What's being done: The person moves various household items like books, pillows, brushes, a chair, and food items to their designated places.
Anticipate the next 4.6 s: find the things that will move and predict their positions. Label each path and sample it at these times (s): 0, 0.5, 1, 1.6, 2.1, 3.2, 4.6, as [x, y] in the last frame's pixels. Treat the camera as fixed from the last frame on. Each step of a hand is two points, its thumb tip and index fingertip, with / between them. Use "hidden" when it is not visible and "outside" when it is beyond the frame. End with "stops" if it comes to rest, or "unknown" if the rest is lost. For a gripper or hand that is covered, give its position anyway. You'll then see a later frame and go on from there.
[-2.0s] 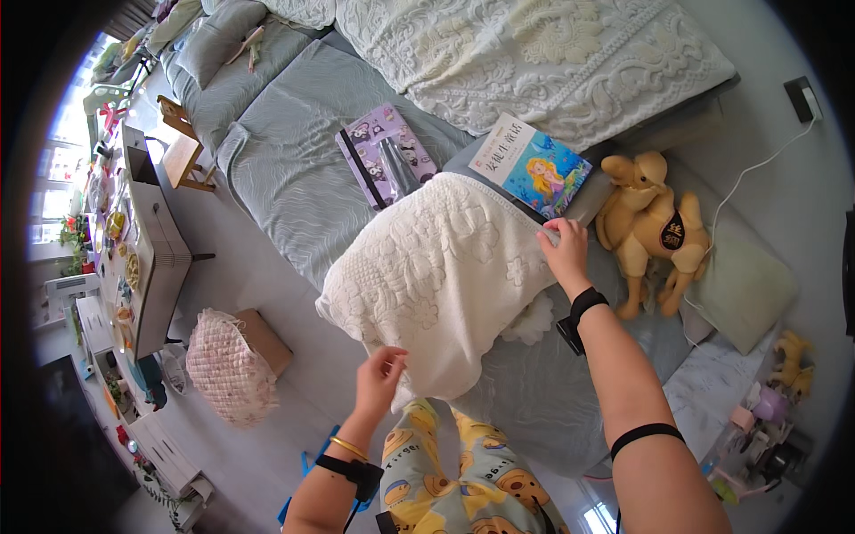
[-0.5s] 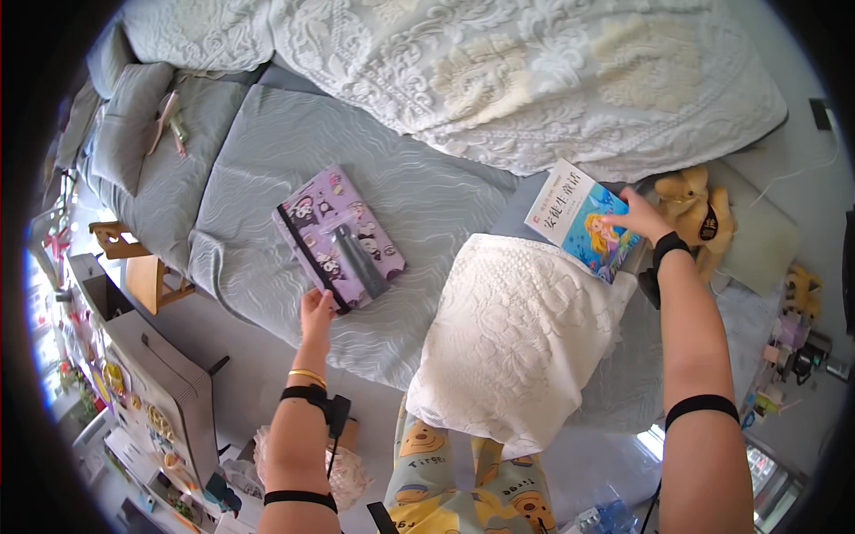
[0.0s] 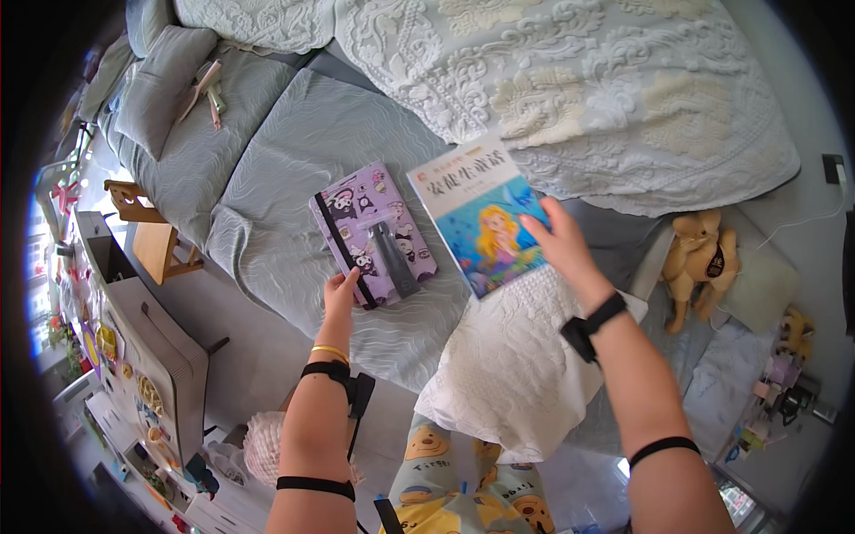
mermaid fairy tale book: [481, 214] [483, 223] [555, 360] [636, 423] hidden hidden hidden
purple cartoon folder with gray case: [373, 235] [380, 242] [514, 345] [643, 392] [648, 384] stops
white quilted cover cloth: [514, 367] [514, 367] [514, 367] [514, 367] [514, 367] [546, 336] [527, 364]
left hand: [356, 269]/[351, 274] [354, 268]/[360, 261] [456, 373]/[461, 354] [625, 394]/[614, 374] [562, 322]/[571, 304] [537, 420]/[523, 393] [524, 454]/[523, 450]
right hand: [524, 219]/[534, 213] [518, 240]/[524, 235] [570, 370]/[555, 359] [654, 405]/[644, 398] [654, 366]/[658, 359] [607, 255]/[609, 264] [532, 446]/[519, 433]

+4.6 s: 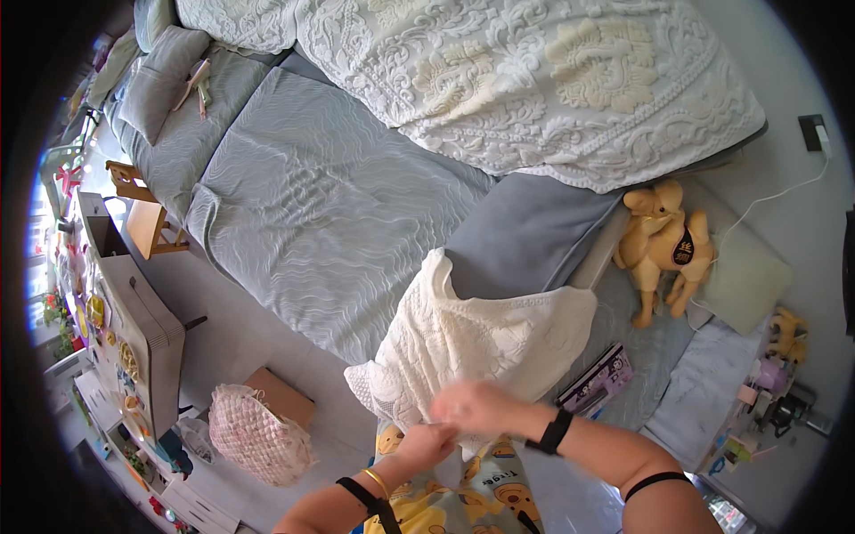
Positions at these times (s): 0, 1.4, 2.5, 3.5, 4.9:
white quilted cover cloth: [461, 344] [506, 331] [488, 338] [479, 333] [470, 333]
white plush flower: [573, 354] [573, 354] [573, 354] [611, 329] [641, 330]
left hand: [454, 440]/[454, 436] [495, 323]/[499, 282] [495, 441]/[496, 430] [509, 412]/[483, 404] [480, 434]/[475, 418]
right hand: [449, 425]/[438, 410] [566, 331]/[566, 333] [575, 360]/[574, 352] [572, 340]/[575, 327] [559, 299]/[541, 295]

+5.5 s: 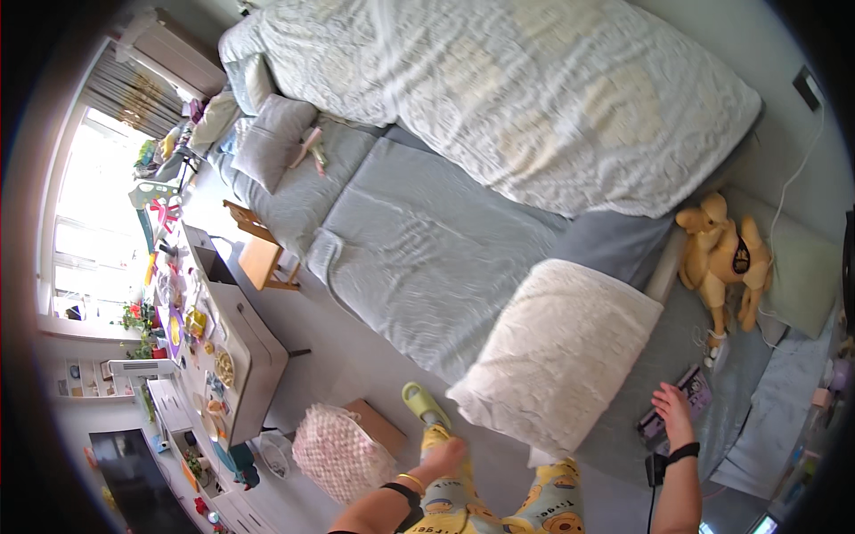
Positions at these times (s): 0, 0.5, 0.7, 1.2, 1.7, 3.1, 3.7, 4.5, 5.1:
pink oval hairbrush: [305, 148] [305, 148] [305, 148] [305, 148] [305, 148] [295, 189] [428, 482] outside hidden
peach comb: hidden [321, 162] [321, 162] [321, 162] [321, 162] [294, 220] [437, 511] outside hidden
green vented hairbrush: [318, 152] [318, 152] [318, 152] [318, 152] [318, 152] [326, 185] outside outside hidden
left hand: [464, 451]/[463, 447] [320, 417]/[323, 416] [306, 418]/[309, 418] [306, 291]/[313, 291] [294, 207]/[302, 208] [298, 218]/[310, 215] [381, 493]/[402, 493] outside unknown
right hand: [668, 388]/[664, 385] [441, 361]/[443, 356] [395, 339]/[403, 337] [379, 228]/[385, 223] [317, 142]/[315, 133] [302, 212]/[304, 219] outside/[395, 529] outside unknown

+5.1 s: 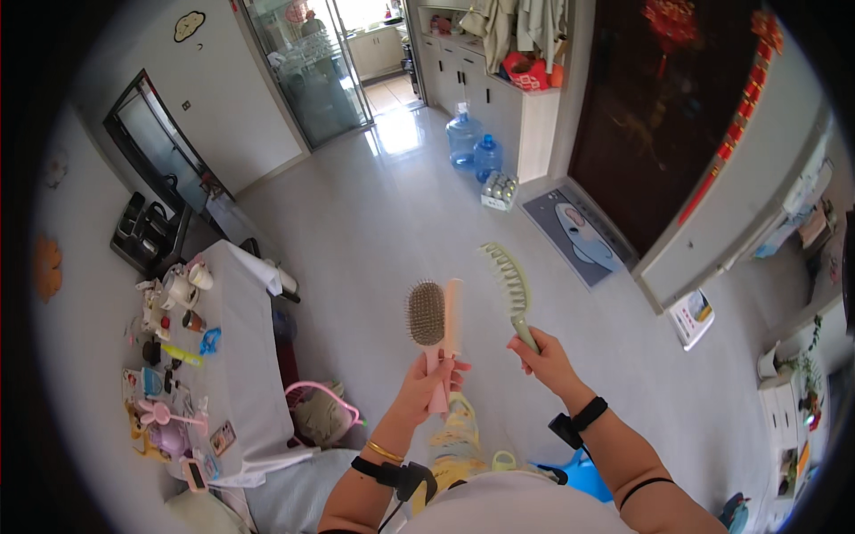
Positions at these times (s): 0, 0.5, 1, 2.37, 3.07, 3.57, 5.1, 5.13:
pink oval hairbrush: [426, 320] [416, 160] [366, 127] [363, 79] [403, 50] [428, 37] hidden hidden
peach comb: [452, 324] [441, 172] [399, 125] [371, 82] [407, 56] [432, 41] hidden hidden
green vented hairbrush: [510, 287] [476, 140] [407, 92] [421, 62] [442, 68] [418, 70] [441, 63] [441, 63]
wide white drawer with black handle: hidden [456, 60] [456, 60] [456, 60] [453, 62] [434, 63] [448, 52] [448, 52]
left hand: [447, 359]/[452, 354] [429, 193]/[424, 192] [376, 138]/[374, 140] [366, 87]/[365, 87] [397, 58]/[397, 57] [420, 43]/[422, 42] [427, 54]/[429, 56] [429, 56]/[429, 59]
right hand: [513, 342]/[514, 349] [457, 159]/[462, 168] [409, 102]/[410, 107] [415, 65]/[416, 66] [447, 64]/[448, 64] [426, 65]/[427, 67] [439, 59]/[441, 58] [440, 58]/[442, 57]

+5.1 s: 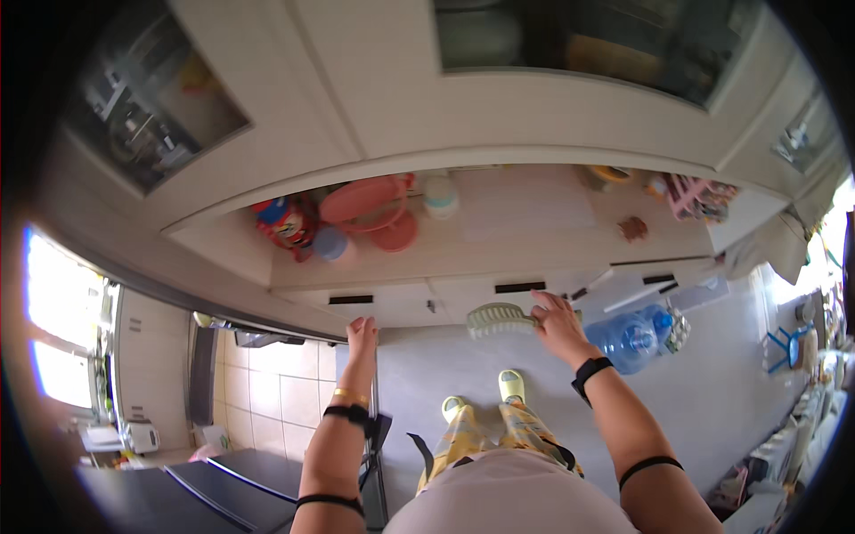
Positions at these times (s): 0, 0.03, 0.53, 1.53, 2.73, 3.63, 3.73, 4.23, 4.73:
green vented hairbrush: [502, 320] [500, 320] [402, 303] [332, 297] hidden hidden hidden hidden hidden
narrow white drawer with black handle: [351, 300] [351, 300] [348, 348] [351, 361] [333, 298] hidden hidden hidden hidden
left hand: [375, 323]/[373, 320] [365, 317]/[365, 318] [361, 348]/[360, 353] [366, 361]/[368, 361] [427, 367]/[423, 369] [675, 324]/[667, 322] [707, 330]/[703, 326] [784, 358]/[780, 351] [764, 280]/[761, 276]
right hand: [537, 328]/[535, 320] [536, 324]/[534, 317] [444, 326]/[441, 309] [352, 331]/[340, 306] [583, 471]/[583, 471] [712, 472]/[708, 475] [708, 479]/[700, 486] [728, 476]/[724, 478] [811, 357]/[808, 359]

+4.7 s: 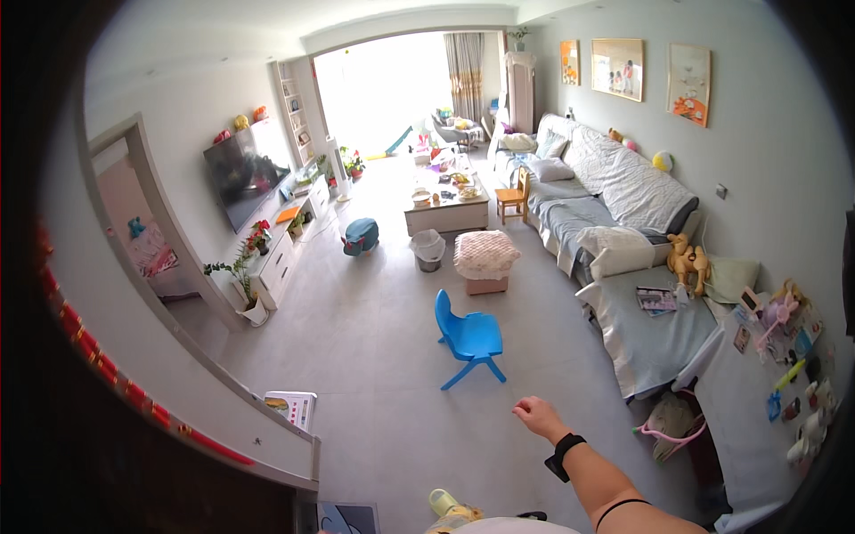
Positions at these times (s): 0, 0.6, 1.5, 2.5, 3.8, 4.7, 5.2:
blue plastic child's chair: [469, 336] [469, 336] [469, 336] [330, 308] [221, 394] [223, 383] [223, 383]
left hand: [343, 531]/[338, 530] [328, 361]/[322, 365] [435, 315]/[433, 318] [315, 310]/[317, 316] [192, 392]/[192, 398] [281, 373]/[281, 373] [292, 351]/[293, 354]
right hand: [515, 409]/[519, 410] [460, 296]/[463, 299] [478, 372]/[476, 387] [380, 313]/[378, 321] [296, 343]/[297, 348] [336, 342]/[336, 347] [387, 338]/[390, 344]

